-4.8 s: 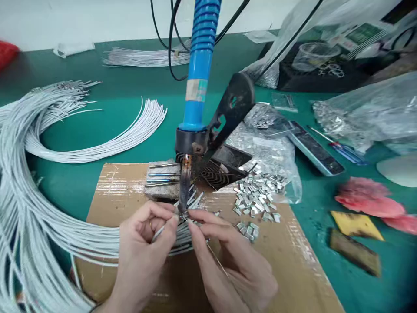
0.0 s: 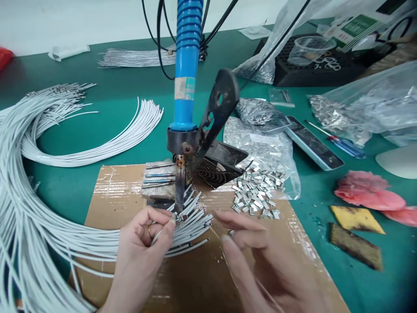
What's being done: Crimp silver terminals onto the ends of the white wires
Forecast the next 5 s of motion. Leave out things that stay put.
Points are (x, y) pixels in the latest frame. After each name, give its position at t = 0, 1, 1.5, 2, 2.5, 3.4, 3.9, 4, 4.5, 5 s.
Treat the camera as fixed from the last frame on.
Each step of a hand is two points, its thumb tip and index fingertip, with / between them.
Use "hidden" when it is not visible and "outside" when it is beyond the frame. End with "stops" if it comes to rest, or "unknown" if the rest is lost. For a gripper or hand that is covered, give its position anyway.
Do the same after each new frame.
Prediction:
white wire with silver connector: (158, 236) (172, 219) (171, 219) (171, 219) (172, 220) (189, 250) (188, 274) (188, 276) (190, 282) (191, 291)
thin solder wire: hidden (235, 274) (235, 274) (231, 274) (230, 274) (239, 285) (243, 300) (243, 302) (244, 302) (251, 312)
left hand: (179, 222)/(168, 231) (179, 212)/(168, 222) (177, 211)/(166, 223) (181, 214)/(168, 224) (179, 215)/(168, 224) (196, 250)/(181, 257) (192, 275)/(178, 278) (193, 280)/(178, 281) (194, 286)/(179, 289) (198, 293)/(181, 294)

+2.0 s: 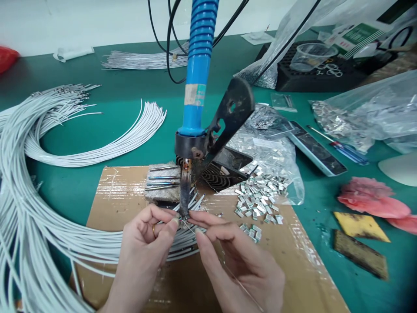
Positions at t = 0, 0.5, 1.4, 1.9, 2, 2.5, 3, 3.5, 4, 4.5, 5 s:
white wire with silver connector: (176, 223) (176, 223) (194, 255) (193, 280) (194, 282) (195, 289) (197, 298) (196, 297) (197, 300) (194, 291) (196, 298)
thin solder wire: (237, 280) (235, 280) (244, 292) (248, 307) (249, 309) (249, 309) outside (287, 287) outside outside (264, 271)
left hand: (185, 217)/(171, 227) (183, 218)/(172, 227) (201, 254)/(185, 261) (197, 281)/(181, 282) (198, 285)/(181, 286) (199, 292)/(182, 294) (203, 299)/(185, 299) (201, 299)/(184, 299) (200, 300)/(183, 300) (195, 288)/(181, 292) (195, 287)/(191, 309)
right hand: (199, 233)/(200, 248) (198, 234)/(200, 249) (202, 236)/(205, 265) (203, 249)/(207, 282) (202, 251)/(209, 285) (202, 253)/(209, 288) (205, 261)/(209, 297) (293, 258)/(236, 258) (244, 255)/(214, 272) (244, 254)/(214, 267) (268, 255)/(230, 251)

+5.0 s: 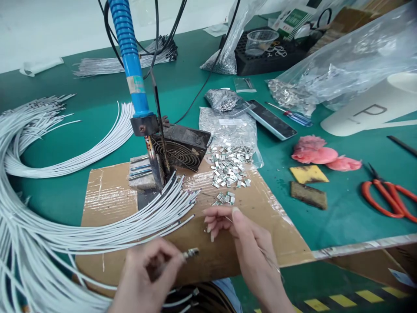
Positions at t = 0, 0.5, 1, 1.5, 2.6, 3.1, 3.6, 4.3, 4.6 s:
white wire with silver connector: (182, 256) (190, 288) stops
white wire with stripped end: (173, 230) (169, 233) (175, 251) (174, 258) (168, 244) (172, 249) (177, 263) (160, 266) (180, 255)
thin solder wire: (231, 221) (223, 204) (240, 249) (222, 260) (219, 261) (221, 259) (217, 252) (223, 257) (229, 252)
left hand: (183, 251)/(182, 269) (152, 243)/(162, 237) (184, 247)/(179, 261) (179, 253)/(172, 266) (173, 242)/(169, 259) (177, 246)/(172, 263) (188, 258)/(172, 277) (186, 254)/(172, 271) (170, 258)/(184, 262)
right hand: (232, 208)/(206, 214) (235, 206)/(209, 213) (206, 221)/(195, 235) (180, 246)/(183, 262) (176, 239)/(167, 243) (176, 242)/(173, 250) (181, 259)/(190, 269) (181, 260)/(183, 270) (187, 254)/(192, 266)

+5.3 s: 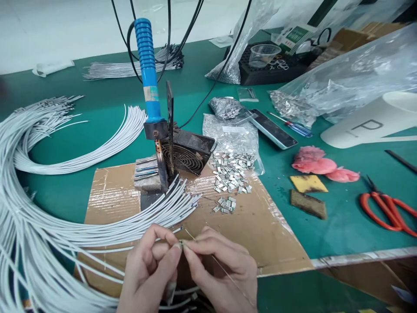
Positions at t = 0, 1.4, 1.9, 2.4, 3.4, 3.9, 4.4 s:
white wire with stripped end: (179, 245) (176, 267) (166, 293) outside (182, 296) (183, 302) (185, 301)
thin solder wire: (220, 265) (306, 231) hidden hidden hidden hidden hidden
red-handled scissors: (383, 206) (383, 206) (391, 208) (350, 238) outside outside outside
left hand: (185, 237)/(175, 250) (197, 256)/(187, 267) unknown
right hand: (184, 246)/(179, 256) (318, 206)/(278, 226) (400, 195)/(407, 195) unknown

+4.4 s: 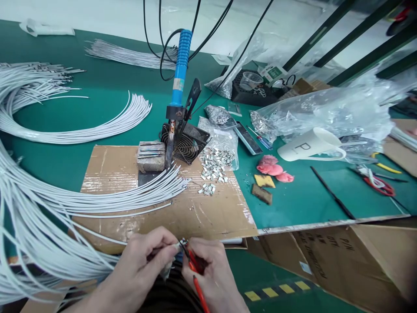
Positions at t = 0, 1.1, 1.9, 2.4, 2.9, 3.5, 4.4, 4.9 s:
white wire with stripped end: (175, 247) (159, 242) (164, 257) (178, 250) (159, 245) (166, 240) (160, 251) (164, 254)
thin solder wire: hidden hidden hidden hidden hidden (218, 254) (221, 266) hidden
red-handled scissors: (194, 268) (277, 266) (194, 272) (192, 272) (318, 276) (214, 253) (211, 255) (211, 249)
left hand: (177, 244)/(174, 261) (159, 232)/(162, 248) (171, 253)/(179, 255) (168, 254)/(185, 255) (155, 245)/(158, 254) (171, 234)/(170, 249) (174, 240)/(172, 255) (179, 248)/(174, 268)
right hand: (186, 263)/(201, 271) (258, 244)/(261, 265) (182, 257)/(196, 267) (181, 257)/(195, 270) (315, 241)/(310, 275) (183, 237)/(177, 237) (180, 238)/(171, 239) (181, 247)/(182, 259)

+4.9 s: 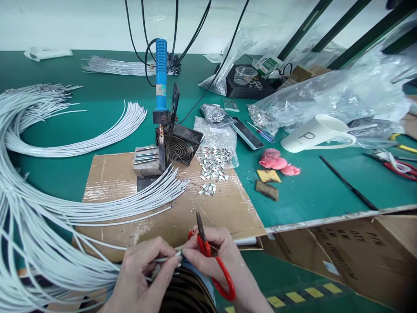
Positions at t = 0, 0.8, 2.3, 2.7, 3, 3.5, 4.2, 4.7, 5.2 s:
white wire with stripped end: (164, 259) (161, 247) (162, 257) (159, 256) (174, 249) (176, 254) (168, 245) (171, 250) (173, 252)
thin solder wire: hidden hidden hidden hidden hidden (228, 296) (225, 292) stops
red-handled scissors: (208, 252) (202, 253) (198, 271) (208, 268) (198, 271) (200, 274) (212, 263) (196, 268) (198, 271)
left hand: (178, 252)/(175, 274) (173, 235)/(174, 249) (179, 244)/(179, 257) (176, 242)/(177, 258) (177, 240)/(177, 259) (181, 246)/(179, 266) (171, 235)/(174, 254) (173, 242)/(173, 258) (175, 245)/(176, 262)
right hand: (181, 251)/(183, 264) (177, 237)/(171, 242) (188, 266)/(208, 278) (190, 254)/(211, 273) (192, 264)/(208, 274) (192, 267)/(208, 282) (199, 243)/(218, 267) (191, 257)/(206, 276) (193, 258)/(205, 279)

